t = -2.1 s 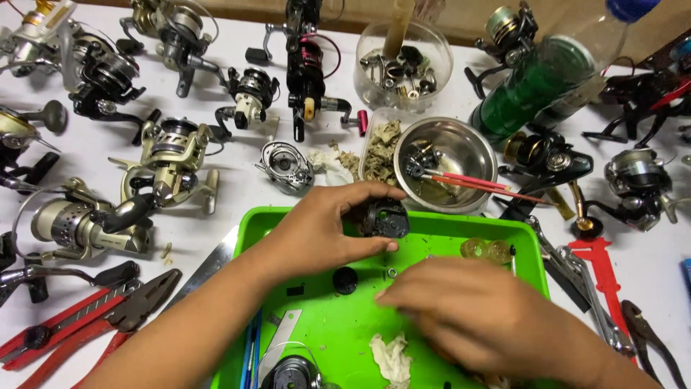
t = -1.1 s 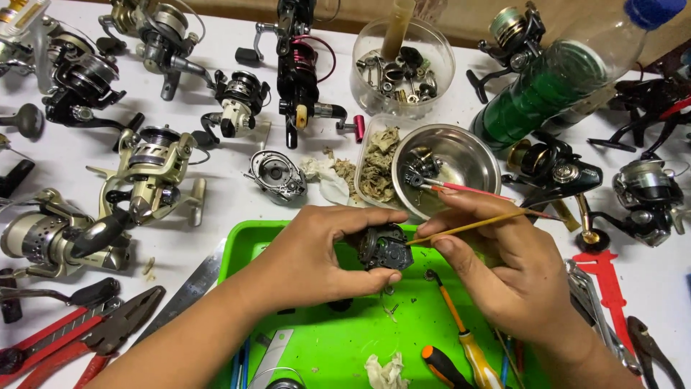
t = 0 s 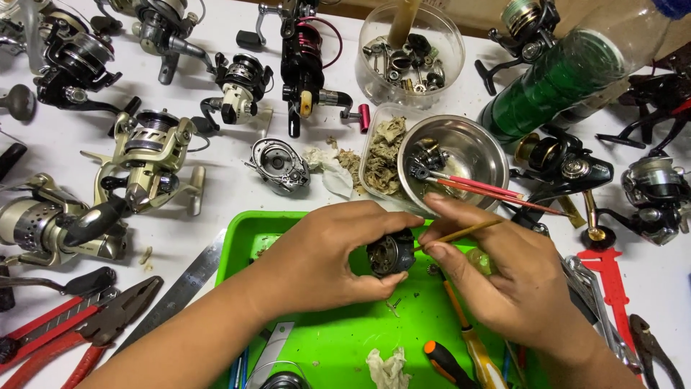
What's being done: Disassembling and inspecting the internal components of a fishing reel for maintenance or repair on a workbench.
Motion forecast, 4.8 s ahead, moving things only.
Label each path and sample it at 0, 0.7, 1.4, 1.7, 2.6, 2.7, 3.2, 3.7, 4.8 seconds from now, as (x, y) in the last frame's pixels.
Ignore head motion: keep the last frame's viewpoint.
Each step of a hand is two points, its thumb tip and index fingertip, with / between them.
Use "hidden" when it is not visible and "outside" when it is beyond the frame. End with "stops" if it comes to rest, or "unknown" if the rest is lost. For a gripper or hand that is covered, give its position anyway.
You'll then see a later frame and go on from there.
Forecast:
black reel body housing: (391, 253) (390, 249) (389, 242) (389, 243) (392, 239) (392, 238) (393, 238) (394, 239) (392, 227)
thin wooden skewer: (458, 234) (468, 228) (471, 235) (474, 238) (481, 243) (486, 242) (481, 238) (482, 233) (510, 218)
left hand: (405, 275)/(420, 222) (404, 276)/(421, 216) (403, 271)/(418, 214) (406, 271)/(419, 213) (407, 273)/(414, 213) (407, 274)/(413, 212) (407, 275)/(414, 212) (407, 275)/(415, 212) (402, 265)/(408, 191)
right hand: (439, 247)/(437, 200) (439, 243)/(443, 200) (444, 245)/(439, 228) (444, 247)/(447, 231) (445, 246)/(458, 239) (448, 244)/(461, 238) (446, 242)/(458, 237) (451, 240)/(461, 235) (479, 229)/(493, 218)

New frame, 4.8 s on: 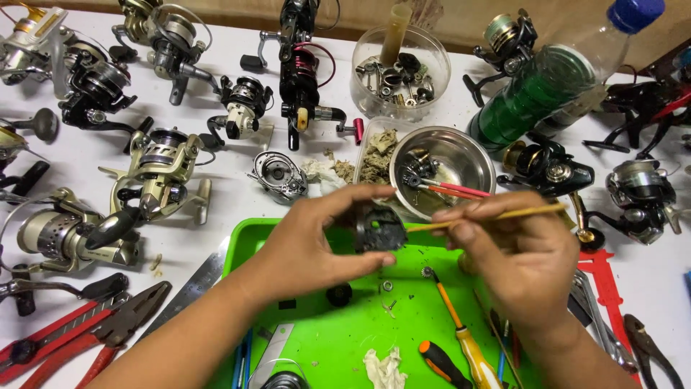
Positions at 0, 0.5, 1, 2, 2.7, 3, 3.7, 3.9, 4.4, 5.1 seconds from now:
black reel body housing: (379, 228) (337, 265) (327, 277) (332, 288) stops
thin wooden skewer: (486, 217) (517, 200) (533, 201) (580, 200) (585, 197) (583, 195) (537, 206) (522, 216) (480, 263) (490, 290)
dirty crumpled tissue wad: hidden hidden hidden hidden (389, 144) (387, 151) (407, 197) (419, 220) (412, 211) (407, 241)
left hand: (389, 263)/(393, 195) (338, 283)/(337, 227) (326, 290)/(324, 239) (340, 161)/(341, 158) (373, 154)/(367, 152) (371, 155)/(365, 151) (392, 197)/(396, 191) (408, 221)/(405, 212) (396, 226)/(392, 205) (404, 239)/(414, 225)
right hand: (458, 228)/(470, 218) (490, 209)/(500, 199) (507, 208)/(518, 199) (556, 202)/(569, 192) (558, 199)/(572, 190) (558, 198)/(571, 186) (507, 209)/(525, 205) (491, 219)/(505, 214) (446, 259)/(459, 261) (446, 280)/(462, 283)

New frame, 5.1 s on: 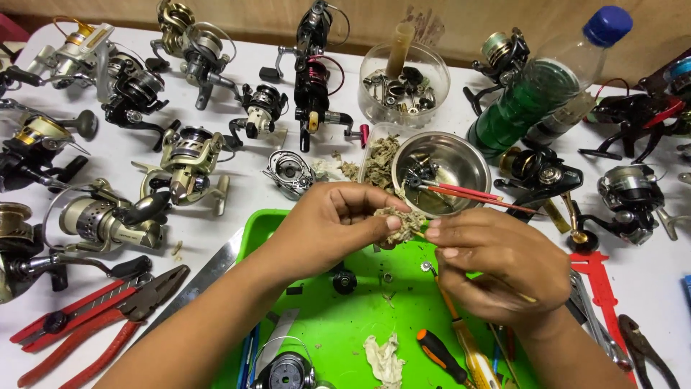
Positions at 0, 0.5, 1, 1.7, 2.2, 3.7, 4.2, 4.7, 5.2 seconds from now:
black reel body housing: (334, 269) hidden hidden (328, 259) (331, 246) (359, 236) stops
thin wooden skewer: (473, 265) (521, 249) (519, 256) (496, 232) (491, 220) (429, 241) stops
dirty crumpled tissue wad: (403, 225) (398, 241) (383, 252) (367, 257) (367, 257) hidden hidden hidden hidden
left hand: (399, 223)/(409, 213) (392, 249)/(401, 241) (360, 260)/(375, 250) (312, 272)/(327, 254) (324, 272)/(344, 230) (366, 264)/(373, 219) stops
right hand: (435, 258)/(448, 257) (482, 243)/(498, 242) (474, 246)/(490, 245) (463, 228)/(475, 219) (463, 217)/(469, 204) (404, 240)/(417, 239) stops

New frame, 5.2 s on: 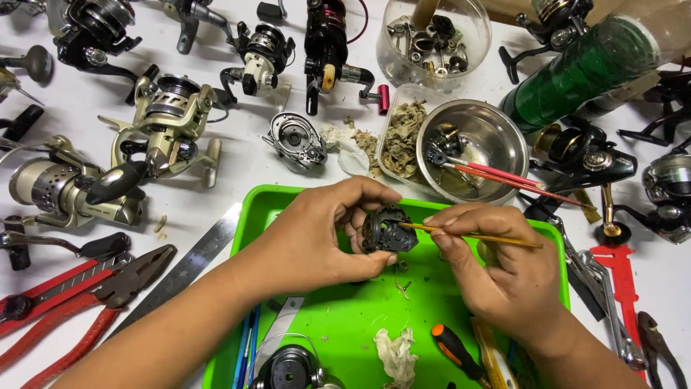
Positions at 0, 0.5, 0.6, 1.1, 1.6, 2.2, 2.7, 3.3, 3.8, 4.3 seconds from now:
black reel body housing: (389, 231) (392, 232) (391, 232) (391, 234) (390, 233) (388, 235) (389, 232) (395, 234) (392, 223) (370, 182)
thin wooden skewer: (470, 234) (469, 236) (468, 237) (456, 242) (460, 249) (448, 250) (445, 253) (452, 254) (500, 237) (419, 230)
left hand: (388, 264)/(398, 202) (388, 262)/(403, 211) (388, 262)/(402, 210) (388, 264)/(402, 212) (389, 262)/(403, 209) (390, 263)/(407, 208) (391, 263)/(404, 208) (393, 264)/(406, 209) (391, 252)/(398, 197) (375, 207)/(370, 153)
right hand: (440, 234)/(451, 233) (441, 236)/(447, 234) (439, 237)/(445, 233) (428, 242)/(439, 238) (428, 245)/(440, 241) (420, 251)/(430, 244) (415, 253)/(431, 245) (425, 254)/(432, 247) (465, 236)/(482, 230) (395, 246)/(392, 249)

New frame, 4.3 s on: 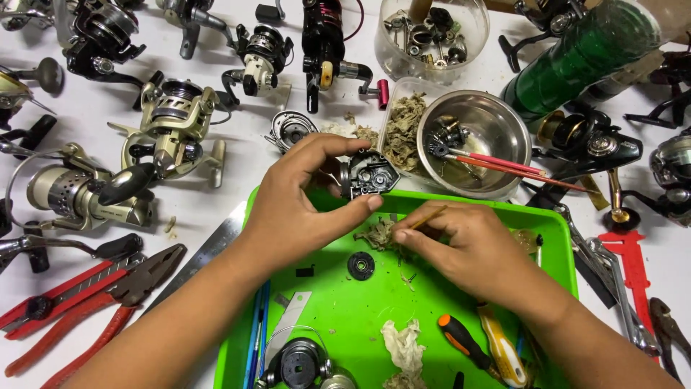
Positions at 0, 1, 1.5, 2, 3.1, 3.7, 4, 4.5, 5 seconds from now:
black reel body housing: (369, 174) (374, 183) (365, 191) (370, 191) (376, 209) stops
thin wooden skewer: (421, 220) (426, 212) (414, 241) (504, 229) (477, 241) (475, 239) (478, 236) (484, 232) (481, 224)
left hand: (376, 198)/(368, 145) (376, 209)/(382, 149) (362, 209)/(375, 167) (354, 201)/(380, 158) (368, 200)/(392, 199) (366, 207)/(391, 196) (366, 207)/(392, 193) (366, 213)/(391, 188) (366, 219)/(383, 183)
right hand: (398, 237)/(396, 240) (408, 227)/(401, 228) (395, 255)/(390, 250) (462, 233)/(458, 221) (439, 243)/(438, 233) (438, 240)/(439, 231) (440, 234)/(442, 227) (449, 230)/(444, 223) (452, 222)/(443, 222)

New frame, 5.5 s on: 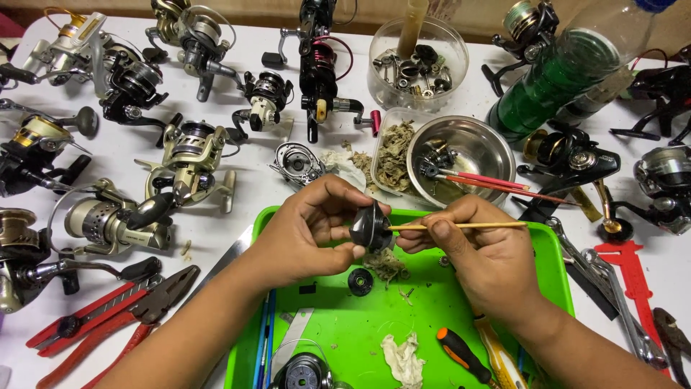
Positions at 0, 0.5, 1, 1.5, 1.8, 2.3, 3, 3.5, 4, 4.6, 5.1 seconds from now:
black reel body housing: (370, 228) (375, 228) (378, 228) (369, 216) (371, 216) (372, 218) (342, 184) (343, 187) stops
thin wooden skewer: (456, 226) (455, 219) (456, 216) (467, 225) (464, 233) (458, 234) (442, 231) (406, 245) (408, 236) (406, 241) (411, 235)
dirty crumpled tissue wad: (385, 265) (385, 265) (385, 265) (385, 265) (385, 265) (385, 265) (385, 265) (385, 265) (374, 259) (370, 255) (373, 260)
left hand: (361, 252)/(362, 209) (365, 253)/(365, 218) (368, 253)/(370, 227) (361, 244)/(355, 205) (361, 243)/(357, 207) (364, 246)/(362, 209) (338, 201)/(331, 163) (338, 203)/(332, 163) (339, 205)/(334, 166) stops
right hand: (436, 226)/(429, 230) (441, 216)/(431, 223) (441, 212)/(433, 220) (445, 223)/(442, 224) (435, 233)/(438, 231) (430, 232)/(431, 227) (417, 243)/(420, 231) (386, 262)/(385, 260) (394, 247)/(388, 249) (389, 254)/(383, 255) (398, 247)/(395, 251)

